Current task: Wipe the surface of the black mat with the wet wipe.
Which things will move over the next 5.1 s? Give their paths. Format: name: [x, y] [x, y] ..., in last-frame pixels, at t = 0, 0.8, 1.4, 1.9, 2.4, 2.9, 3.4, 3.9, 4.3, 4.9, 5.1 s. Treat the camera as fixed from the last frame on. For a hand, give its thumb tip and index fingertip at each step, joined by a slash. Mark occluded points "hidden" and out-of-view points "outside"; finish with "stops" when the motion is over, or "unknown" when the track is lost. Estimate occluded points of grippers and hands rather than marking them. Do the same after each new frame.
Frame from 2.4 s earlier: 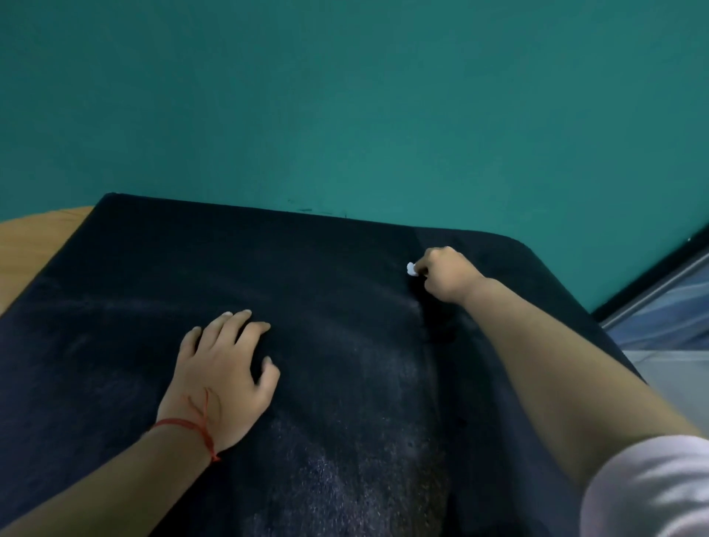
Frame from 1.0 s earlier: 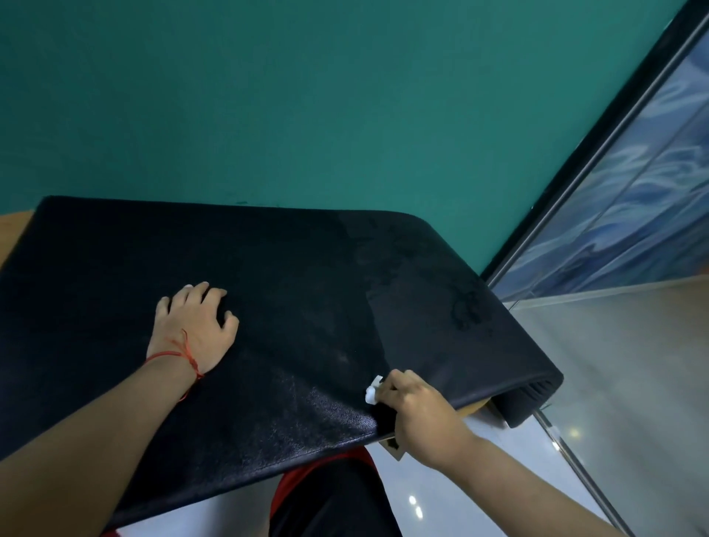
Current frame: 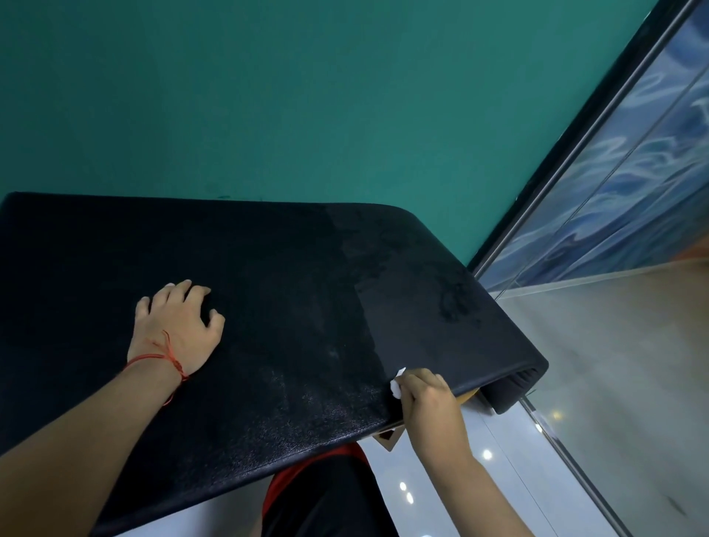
crumpled white wet wipe: [397, 385] [371, 339] [344, 259] [328, 218] [320, 205] [337, 209] [350, 237] [371, 288] [398, 345] [427, 414] [418, 414]
left hand: [213, 309]/[203, 292] [214, 309]/[204, 291] [213, 310]/[205, 295] [215, 312]/[208, 296] [215, 311]/[210, 291] [214, 309]/[208, 290] [215, 310]/[209, 291] [212, 311]/[208, 289] [215, 308]/[208, 288] [214, 315]/[207, 297] [168, 330]/[173, 319]
right hand: [406, 395]/[403, 403] [384, 342]/[381, 352] [362, 263]/[351, 271] [341, 220]/[330, 223] [326, 205]/[326, 209] [349, 210]/[339, 210] [370, 237]/[355, 240] [400, 290]/[375, 292] [434, 352]/[399, 352] [431, 420]/[435, 414] [414, 418]/[421, 422]

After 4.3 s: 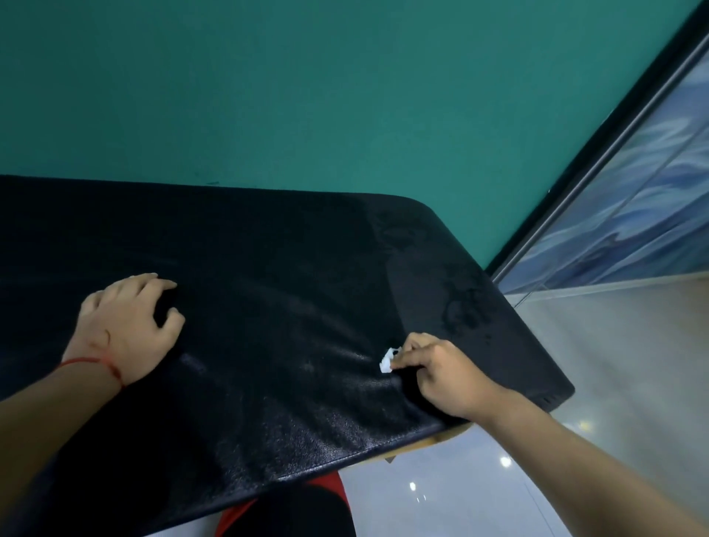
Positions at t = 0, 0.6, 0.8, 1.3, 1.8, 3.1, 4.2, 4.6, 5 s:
crumpled white wet wipe: [389, 360] [415, 449] [399, 453] [144, 422] [45, 491] outside outside outside [91, 527]
long black mat: [305, 321] [305, 321] [305, 321] [305, 321] [305, 321] [328, 317] [158, 328] [121, 351] [76, 360]
teal and pink wet wipe pack: hidden hidden hidden outside outside [300, 321] [300, 321] [300, 321] outside
left hand: [175, 308]/[171, 284] [174, 316]/[171, 294] [115, 332]/[124, 319] outside outside [132, 509]/[164, 428] outside outside outside
right hand: [431, 371]/[389, 368] [420, 456]/[423, 451] [394, 457]/[402, 463] [158, 404]/[132, 402] [60, 494]/[1, 473] [351, 471]/[335, 489] [160, 469]/[165, 478] outside [90, 523]/[42, 500]

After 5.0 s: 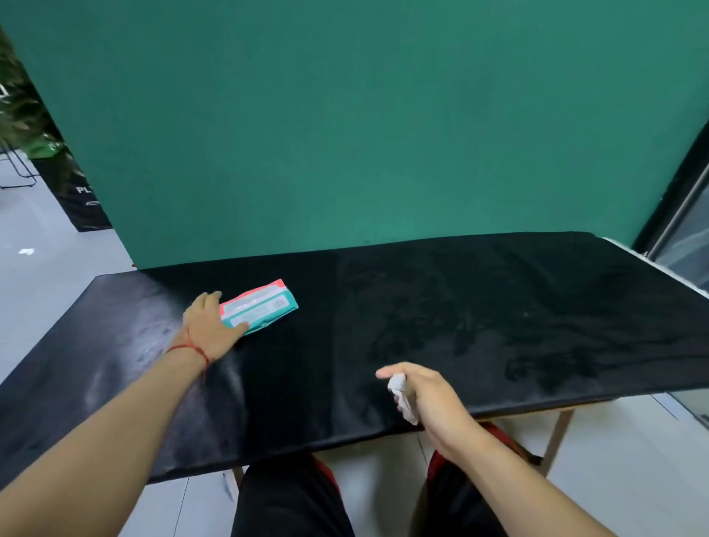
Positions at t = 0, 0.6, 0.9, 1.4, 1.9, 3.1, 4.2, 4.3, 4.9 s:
crumpled white wet wipe: [402, 396] [353, 386] [352, 394] [354, 398] [313, 429] [341, 357] [357, 337] [365, 318] [344, 337]
teal and pink wet wipe pack: [258, 307] [269, 308] [280, 322] [273, 330] [274, 329] [272, 330] [273, 329] [273, 329] [275, 320]
left hand: [242, 332]/[215, 302] [248, 333]/[254, 317] [271, 338]/[269, 323] [280, 346]/[279, 335] [282, 350]/[278, 328] [281, 350]/[277, 328] [282, 350]/[278, 329] [282, 349]/[279, 330] [285, 336]/[279, 319]
right hand: [402, 394]/[378, 383] [360, 391]/[355, 389] [361, 400]/[352, 398] [365, 404]/[354, 397] [319, 433]/[313, 434] [347, 359]/[345, 361] [360, 339]/[364, 344] [369, 318]/[371, 325] [349, 339]/[350, 344]

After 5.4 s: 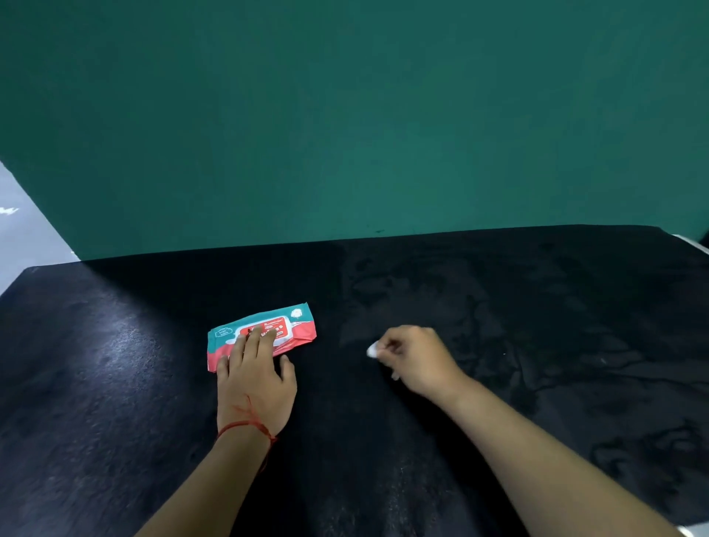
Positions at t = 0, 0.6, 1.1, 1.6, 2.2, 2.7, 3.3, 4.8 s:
crumpled white wet wipe: [374, 351] [328, 346] [354, 298] [381, 285] [369, 286] [332, 278] [340, 250] [467, 234]
right hand: [377, 353]/[382, 360] [338, 348]/[339, 357] [359, 298]/[357, 306] [390, 287]/[385, 291] [374, 288]/[375, 292] [337, 279]/[337, 281] [346, 253]/[343, 255] [470, 236]/[477, 242]

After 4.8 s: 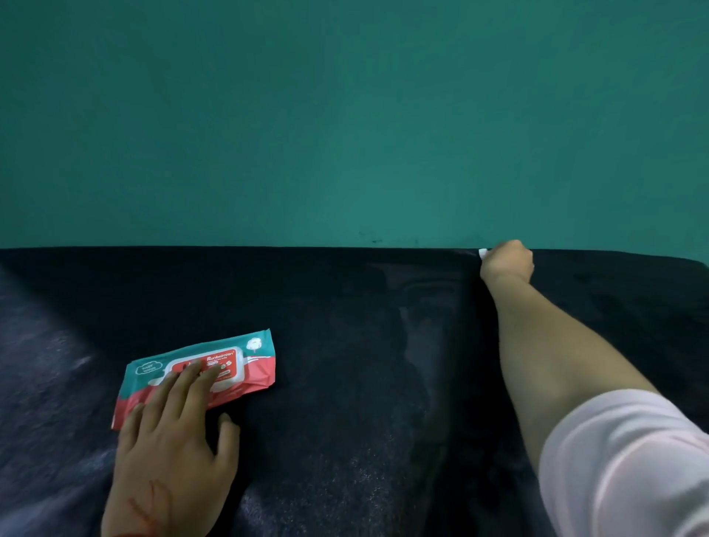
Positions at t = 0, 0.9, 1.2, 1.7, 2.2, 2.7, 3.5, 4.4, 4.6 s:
crumpled white wet wipe: [484, 254] [336, 265] [427, 259] [487, 268] [338, 308] [401, 290] [410, 275] [504, 304] [440, 322]
right hand: [487, 257]/[495, 265] [343, 264]/[340, 272] [424, 257]/[430, 266] [488, 267]/[493, 277] [344, 310]/[344, 318] [397, 289]/[406, 299] [417, 283]/[410, 285] [519, 312]/[512, 311] [450, 329]/[442, 331]

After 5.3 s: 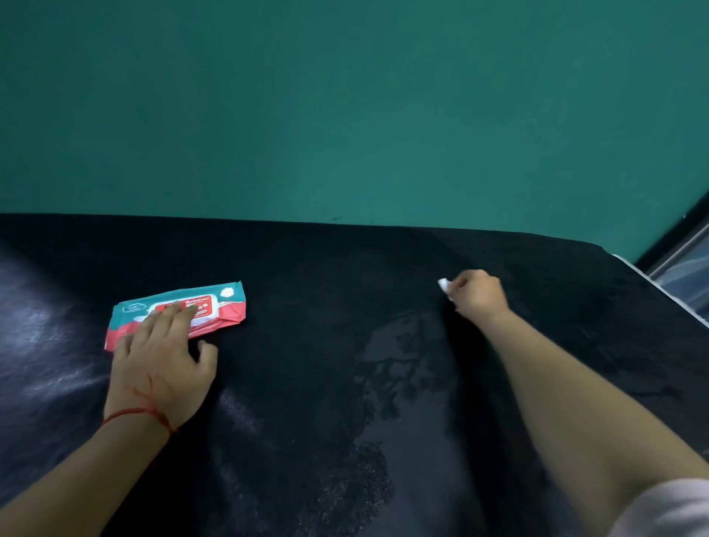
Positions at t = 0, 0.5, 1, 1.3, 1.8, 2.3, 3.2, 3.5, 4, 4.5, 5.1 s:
crumpled white wet wipe: [445, 286] [389, 307] [372, 331] [470, 311] [340, 377] [358, 386] [331, 449] [329, 466] [518, 389] [307, 532] [455, 507]
teal and pink wet wipe pack: [176, 314] [174, 315] [176, 315] [175, 316] [173, 318] [176, 317] [175, 319] [178, 320] [236, 363] [239, 370] [238, 370]
left hand: [202, 345]/[190, 313] [201, 344]/[189, 312] [200, 344]/[188, 311] [201, 342]/[187, 310] [202, 343]/[185, 313] [203, 343]/[186, 312] [201, 342]/[185, 314] [202, 346]/[190, 315] [251, 401]/[252, 357] [243, 402]/[251, 360] [243, 404]/[249, 362]
right hand: [441, 282]/[449, 296] [386, 308]/[393, 322] [378, 338]/[381, 343] [471, 309]/[471, 325] [345, 381]/[350, 388] [370, 395]/[370, 401] [346, 460]/[345, 462] [348, 476]/[344, 482] [534, 398]/[522, 406] outside [474, 528]/[469, 534]

